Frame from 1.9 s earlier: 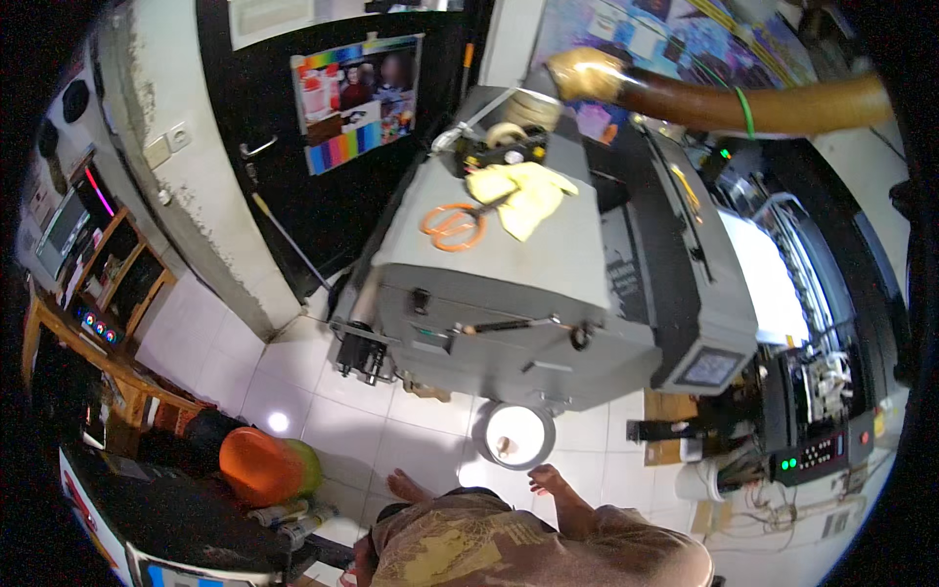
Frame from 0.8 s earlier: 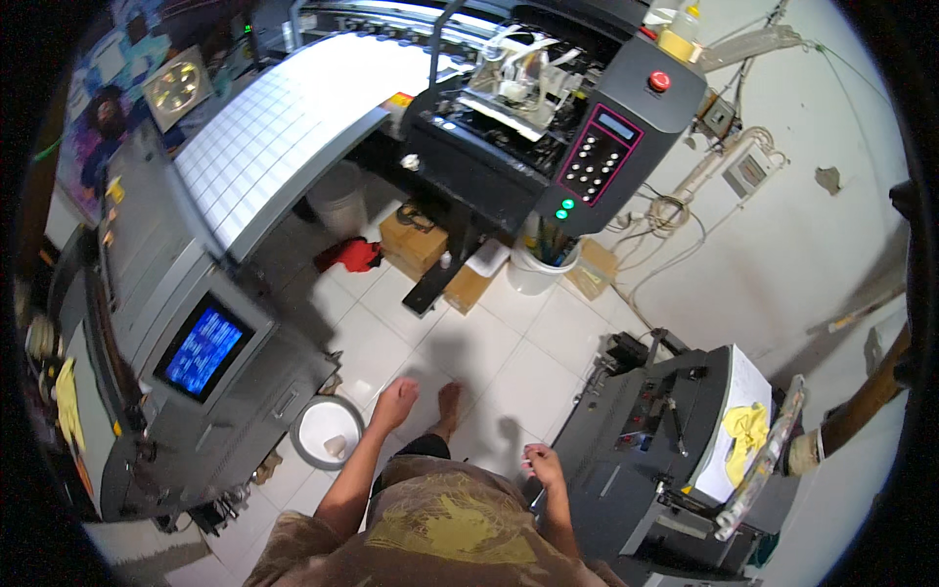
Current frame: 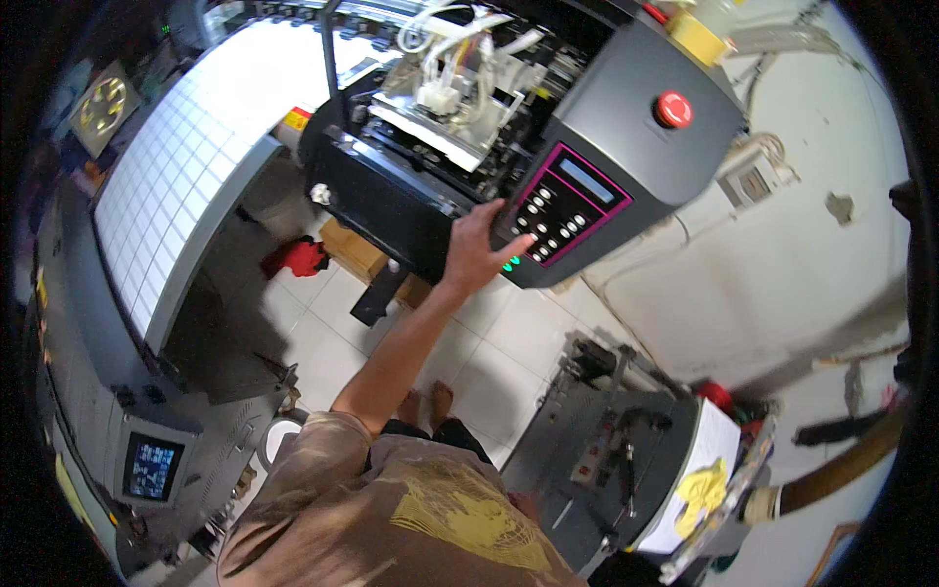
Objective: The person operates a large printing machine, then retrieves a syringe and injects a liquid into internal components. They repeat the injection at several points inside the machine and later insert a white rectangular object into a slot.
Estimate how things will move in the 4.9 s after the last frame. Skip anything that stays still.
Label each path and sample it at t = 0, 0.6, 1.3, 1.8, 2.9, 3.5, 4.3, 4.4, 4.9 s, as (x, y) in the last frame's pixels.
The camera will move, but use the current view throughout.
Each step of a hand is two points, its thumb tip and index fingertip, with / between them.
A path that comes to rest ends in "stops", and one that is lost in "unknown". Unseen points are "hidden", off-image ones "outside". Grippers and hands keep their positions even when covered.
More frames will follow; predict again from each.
left hand: (528, 241)/(502, 203) (524, 244)/(496, 207) (515, 223)/(498, 209) (522, 245)/(494, 205) (521, 215)/(510, 208) (454, 256)/(454, 257) (395, 409)/(386, 420) (392, 399)/(386, 411) (409, 385)/(397, 389)
right hand: (505, 492)/(503, 492) (548, 427)/(542, 429) (532, 441)/(527, 438) (531, 434)/(525, 436) (533, 428)/(527, 431) (538, 437)/(531, 438) (541, 421)/(536, 421) (535, 433)/(532, 429) (539, 432)/(531, 431)

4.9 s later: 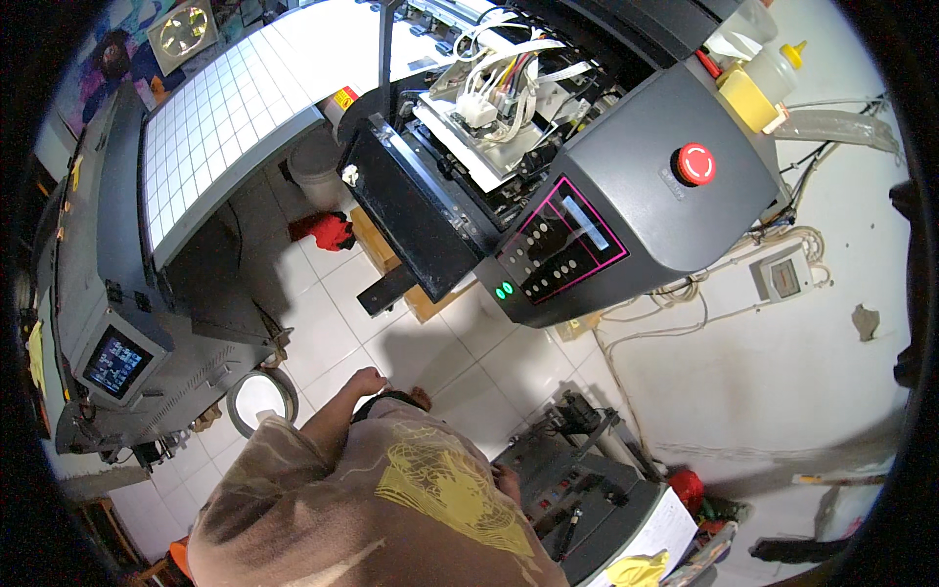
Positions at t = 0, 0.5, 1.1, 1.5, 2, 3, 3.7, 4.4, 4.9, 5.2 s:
clear plastic syringe: hidden hidden hidden hidden hidden hidden hidden (372, 292) (259, 371) (212, 395)
left hand: (387, 382)/(375, 382) (381, 387)/(370, 393) (377, 395)/(368, 402) (353, 426)/(349, 431) (348, 467)/(346, 479) (397, 462)/(387, 469) (389, 446)/(371, 453) (378, 456)/(370, 459) (207, 365)/(242, 342) (150, 380)/(182, 389)
right hand: (498, 467)/(491, 464) (499, 464)/(494, 462) (510, 452)/(500, 453) (496, 409)/(492, 414) (454, 378)/(465, 387) (415, 272)/(423, 266) (424, 226)/(429, 225) (380, 295)/(380, 295) (289, 390)/(274, 363) (265, 424)/(264, 394)

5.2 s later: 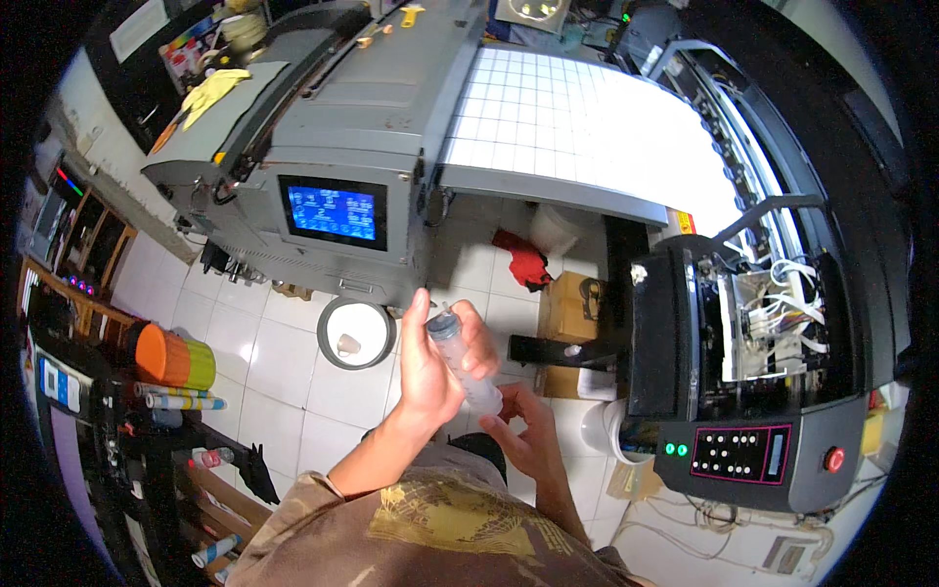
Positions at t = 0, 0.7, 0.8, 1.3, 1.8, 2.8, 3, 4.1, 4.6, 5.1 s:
clear plastic syringe: (465, 362) (411, 359) (409, 362) (407, 377) (402, 388) (266, 383) (223, 431) (228, 552) (281, 551) (297, 537)
left hand: (415, 292)/(462, 342) (357, 272)/(377, 335) (356, 274)/(375, 336) (353, 290)/(370, 354) (340, 303)/(366, 367) (195, 373)/(231, 376) (171, 429)/(187, 418) (228, 557)/(230, 548) (291, 553)/(291, 547) (310, 540)/(308, 536)
right hand: (478, 419)/(492, 393) (435, 414)/(439, 399) (434, 416)/(438, 400) (431, 431)/(436, 413) (425, 434)/(435, 416) (326, 402)/(322, 399) (270, 437)/(280, 433) (222, 554)/(223, 540) (274, 563)/(276, 549) (289, 549)/(284, 538)

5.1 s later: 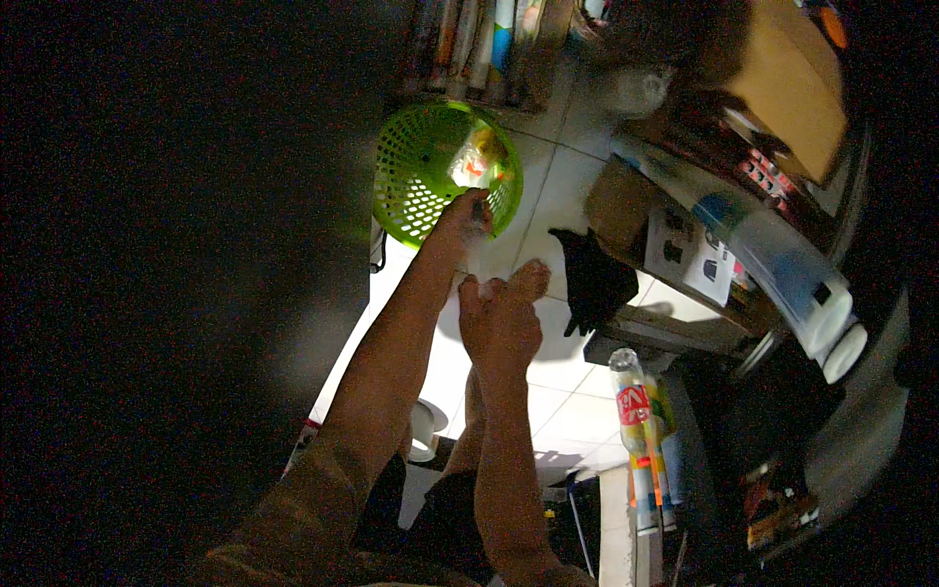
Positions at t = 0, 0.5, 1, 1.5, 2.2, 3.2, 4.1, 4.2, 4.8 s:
clear plastic syringe: (477, 249) (468, 203) (463, 232) (460, 238) (454, 245) (471, 236) outside outside outside
left hand: (484, 184)/(484, 198) (476, 192)/(475, 205) (475, 192)/(471, 204) (470, 197)/(472, 209) (468, 193)/(464, 206) (491, 240)/(486, 227) outside outside outside
right hand: (465, 278)/(491, 283) (450, 184)/(472, 184) (450, 240)/(468, 238) (447, 174)/(466, 185) (444, 261)/(462, 266) (525, 363)/(529, 369) (572, 475)/(568, 471) (571, 475)/(568, 471) (488, 429)/(499, 431)

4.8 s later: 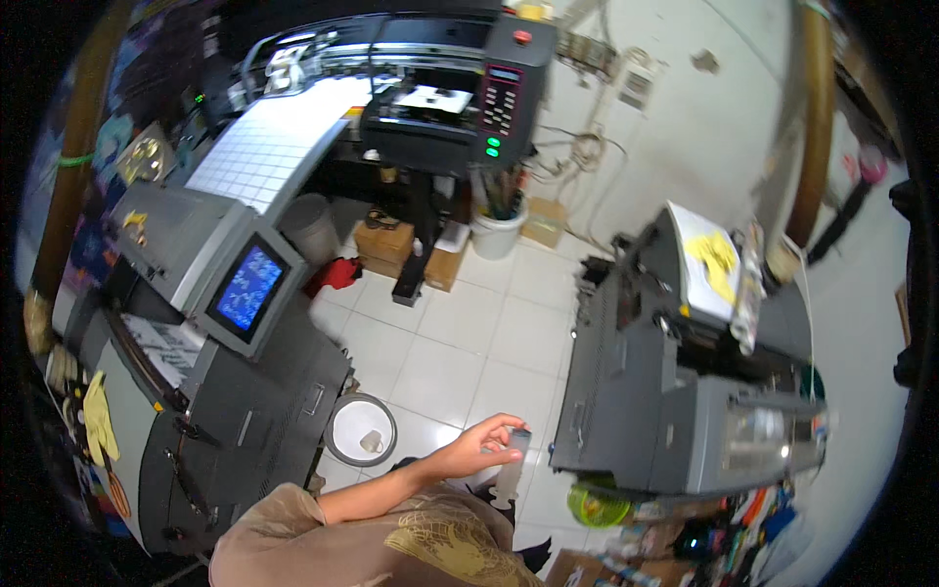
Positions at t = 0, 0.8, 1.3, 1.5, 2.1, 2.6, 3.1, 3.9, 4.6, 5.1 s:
clear plastic syringe: (512, 459) (365, 292) (364, 227) (363, 218) (368, 195) (395, 168) (397, 169) (416, 178) stops
left hand: (518, 458)/(526, 428) (373, 291)/(360, 283) (363, 221)/(356, 222) (361, 213)/(355, 216) (367, 187)/(356, 195) (398, 159)/(400, 167) (399, 157)/(398, 176) (409, 170)/(405, 188) stops
right hand: (508, 540)/(501, 545) (530, 341)/(525, 346) (485, 209)/(483, 215) (459, 178)/(459, 182) (446, 169)/(456, 180) (460, 197)/(470, 203) (466, 190)/(475, 200) (445, 167)/(447, 177) (465, 169)/(466, 180) (464, 160)/(459, 169)

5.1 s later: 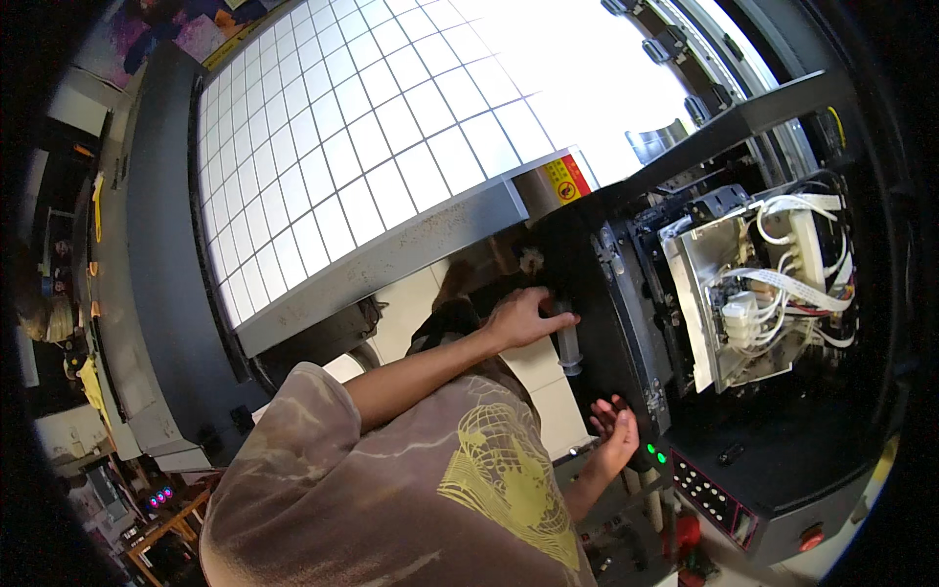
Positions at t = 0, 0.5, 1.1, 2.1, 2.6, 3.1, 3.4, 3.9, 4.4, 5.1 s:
clear plastic syringe: (566, 338) (567, 338) (569, 338) (549, 325) (548, 325) (553, 333) (555, 331) (556, 332) (553, 340) (545, 343)
left hand: (573, 322)/(546, 312) (575, 319)/(544, 303) (581, 323)/(551, 303) (554, 297)/(539, 292) (555, 298)/(537, 287) (558, 307)/(539, 300) (562, 311)/(535, 307) (564, 315)/(540, 303) (561, 324)/(544, 310) (550, 332)/(542, 316)
right hand: (626, 411)/(615, 397) (653, 431)/(631, 416) (662, 424)/(634, 414) (688, 483)/(646, 450) (672, 469)/(631, 437) (680, 472)/(661, 408) (680, 469)/(663, 408) (681, 470)/(665, 409) (679, 475)/(667, 415) (688, 478)/(669, 421)

